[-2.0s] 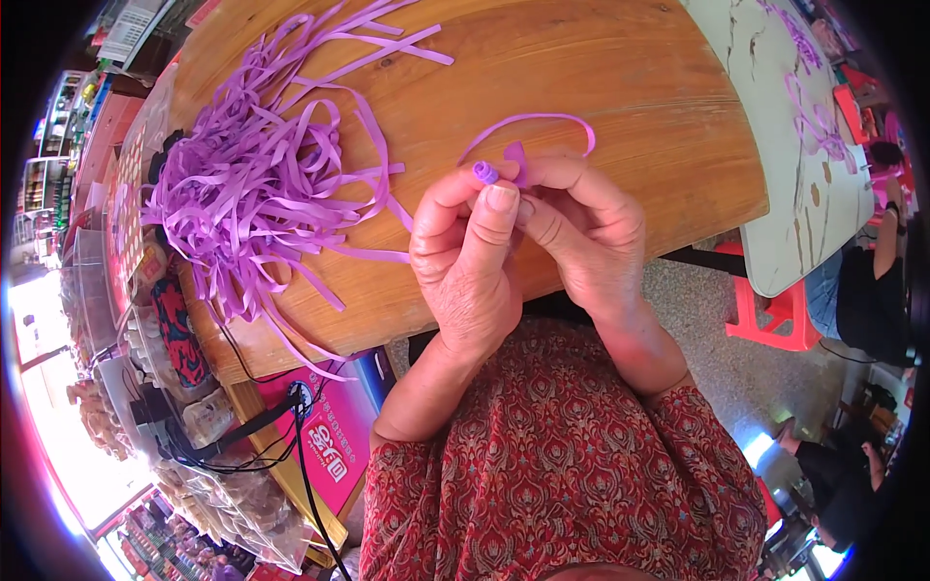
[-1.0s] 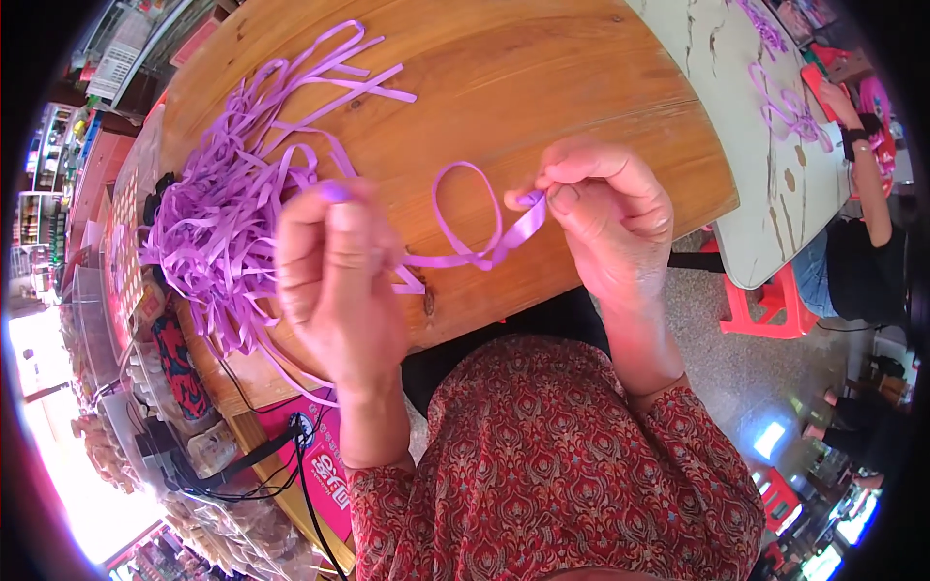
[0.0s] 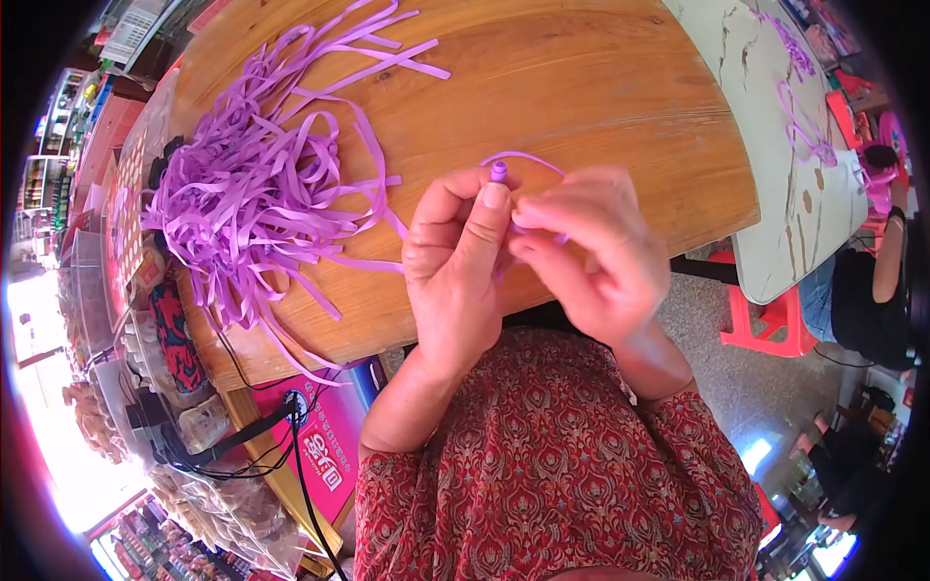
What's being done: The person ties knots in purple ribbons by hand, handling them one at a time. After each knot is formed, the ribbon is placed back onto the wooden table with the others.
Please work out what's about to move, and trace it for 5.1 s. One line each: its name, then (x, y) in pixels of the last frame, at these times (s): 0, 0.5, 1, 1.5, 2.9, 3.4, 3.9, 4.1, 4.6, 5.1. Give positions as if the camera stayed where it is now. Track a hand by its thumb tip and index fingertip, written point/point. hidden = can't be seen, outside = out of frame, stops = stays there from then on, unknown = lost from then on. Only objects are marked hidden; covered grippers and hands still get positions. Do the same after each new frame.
purple ribbon with clasp: (503, 177) (538, 224) (537, 196) (531, 166) (505, 240) (506, 235) (510, 238) (519, 247) (541, 269) (552, 280)
left hand: (472, 191)/(489, 177) (508, 206)/(530, 193) (517, 223)/(508, 180) (476, 231)/(501, 205) (484, 243)/(482, 224) (494, 241)/(494, 224) (500, 246)/(501, 229) (512, 254)/(513, 232) (538, 281)/(536, 251) (550, 291)/(545, 267)
right hand: (532, 230)/(538, 213) (549, 204)/(539, 177) (613, 155)/(598, 130) (610, 111)/(592, 84) (527, 241)/(530, 213) (521, 232)/(524, 208) (524, 244)/(528, 221) (536, 255)/(540, 231) (560, 275)/(564, 251) (574, 283)/(571, 260)

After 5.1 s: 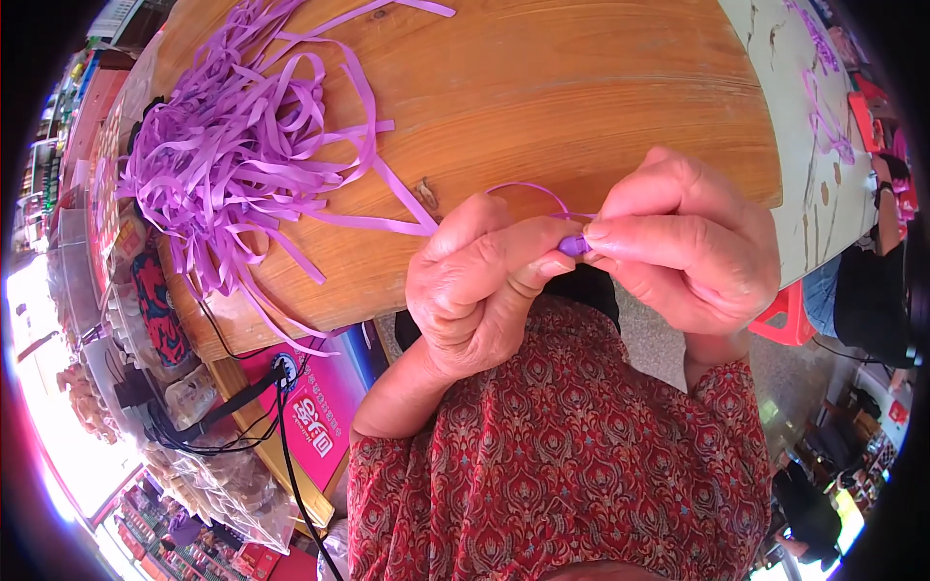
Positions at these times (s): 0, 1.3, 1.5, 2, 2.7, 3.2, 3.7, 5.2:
purple ribbon with clasp: (574, 245) (575, 226) (567, 226) (569, 235) (569, 270) (572, 215) (561, 223) (561, 240)
left hand: (569, 258)/(565, 230) (571, 234)/(571, 211) (564, 238)/(564, 209) (576, 246)/(569, 207) (571, 251)/(572, 231) (557, 224)/(565, 215) (557, 232)/(552, 206) (564, 243)/(546, 221)
right hand: (599, 251)/(601, 224) (601, 238)/(604, 202) (595, 235)/(595, 207) (604, 237)/(598, 213) (621, 265)/(612, 235) (593, 229)/(583, 184) (591, 236)/(579, 197) (571, 260)/(568, 212)

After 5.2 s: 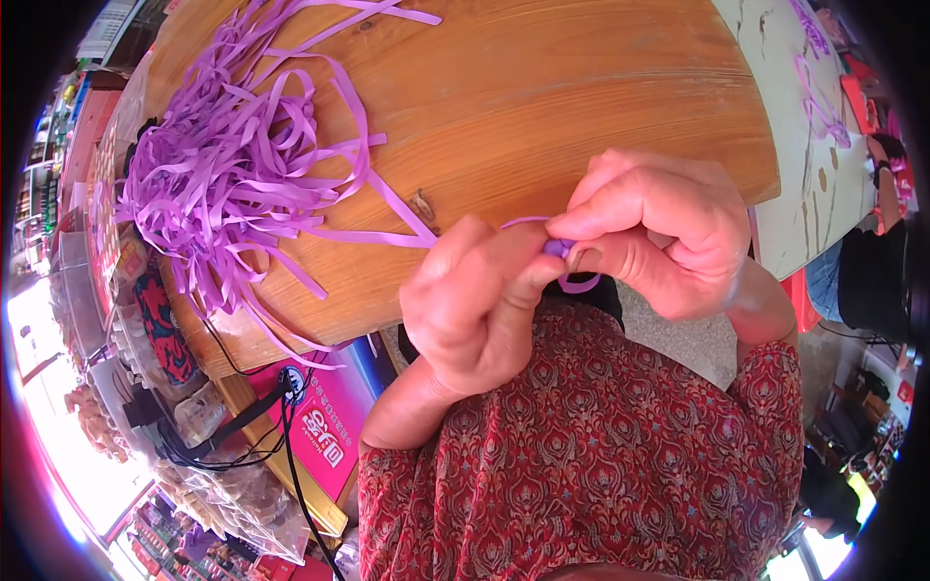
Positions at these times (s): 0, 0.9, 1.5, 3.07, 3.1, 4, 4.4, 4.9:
purple ribbon with clasp: (558, 250) (550, 218) (577, 294) (531, 240) (531, 240) (552, 294) (515, 212) (521, 207)
left hand: (561, 252)/(542, 231) (502, 231)/(532, 229) (572, 305)/(562, 285) (511, 245)/(499, 231) (509, 245)/(498, 232) (516, 251)/(497, 238) (465, 223)/(485, 222) (445, 216)/(485, 207)
right hand: (569, 271)/(564, 222) (564, 244)/(537, 180) (579, 323)/(591, 279) (519, 272)/(537, 209) (521, 272)/(538, 207) (513, 220)/(524, 273) (512, 246)/(504, 196) (520, 223)/(503, 189)

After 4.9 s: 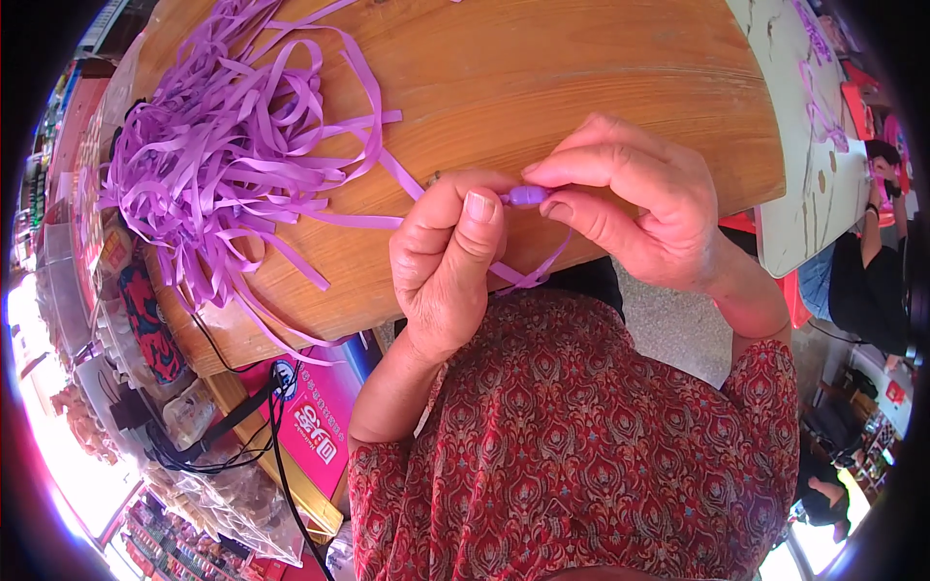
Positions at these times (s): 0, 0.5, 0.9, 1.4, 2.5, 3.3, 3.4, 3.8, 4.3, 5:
purple ribbon with clasp: (526, 196) (540, 205) (814, 136) (788, 128) stops
purple ribbon with clasp: hidden hidden hidden hidden outside hidden hidden (520, 3) outside (535, 34)
left hand: (476, 201)/(518, 193) (464, 158)/(459, 125) (471, 156)/(468, 148) (511, 169)/(511, 167) (631, 234)/(621, 219) (638, 172)/(623, 139) (630, 152)/(607, 91) (522, 22)/outside (282, 2)/outside (501, 36)/outside
right hand: (555, 212)/(543, 174) (678, 205)/(666, 186) unknown

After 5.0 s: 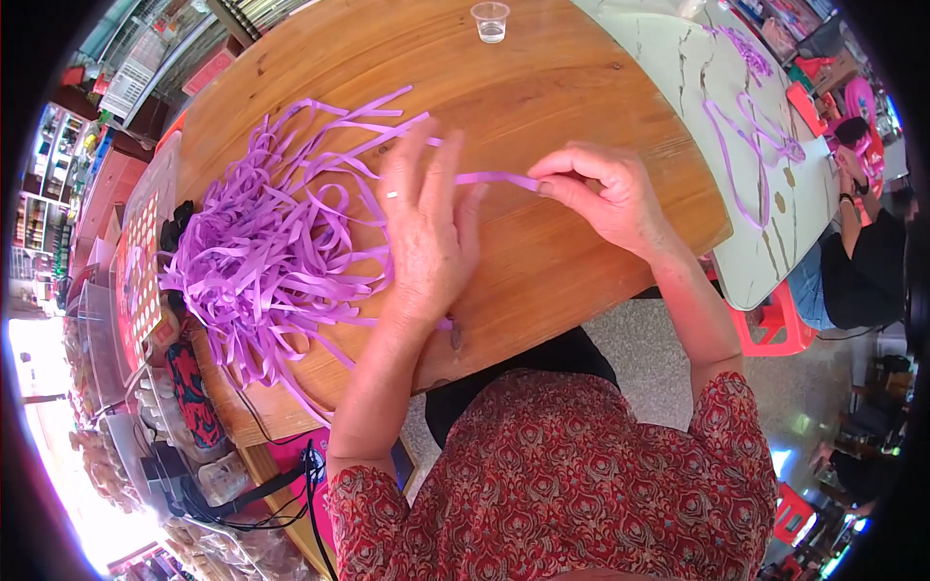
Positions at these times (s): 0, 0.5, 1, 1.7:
purple ribbon with clasp: (487, 177) (492, 186) (502, 200) (493, 180)
left hand: (465, 182)/(459, 142) (494, 199)/(494, 197) (498, 206)/(499, 200) (495, 199)/(492, 182)
right hand: (546, 184)/(540, 173) (554, 166)/(542, 144) (539, 207)/(524, 185) (520, 201)/(497, 176)

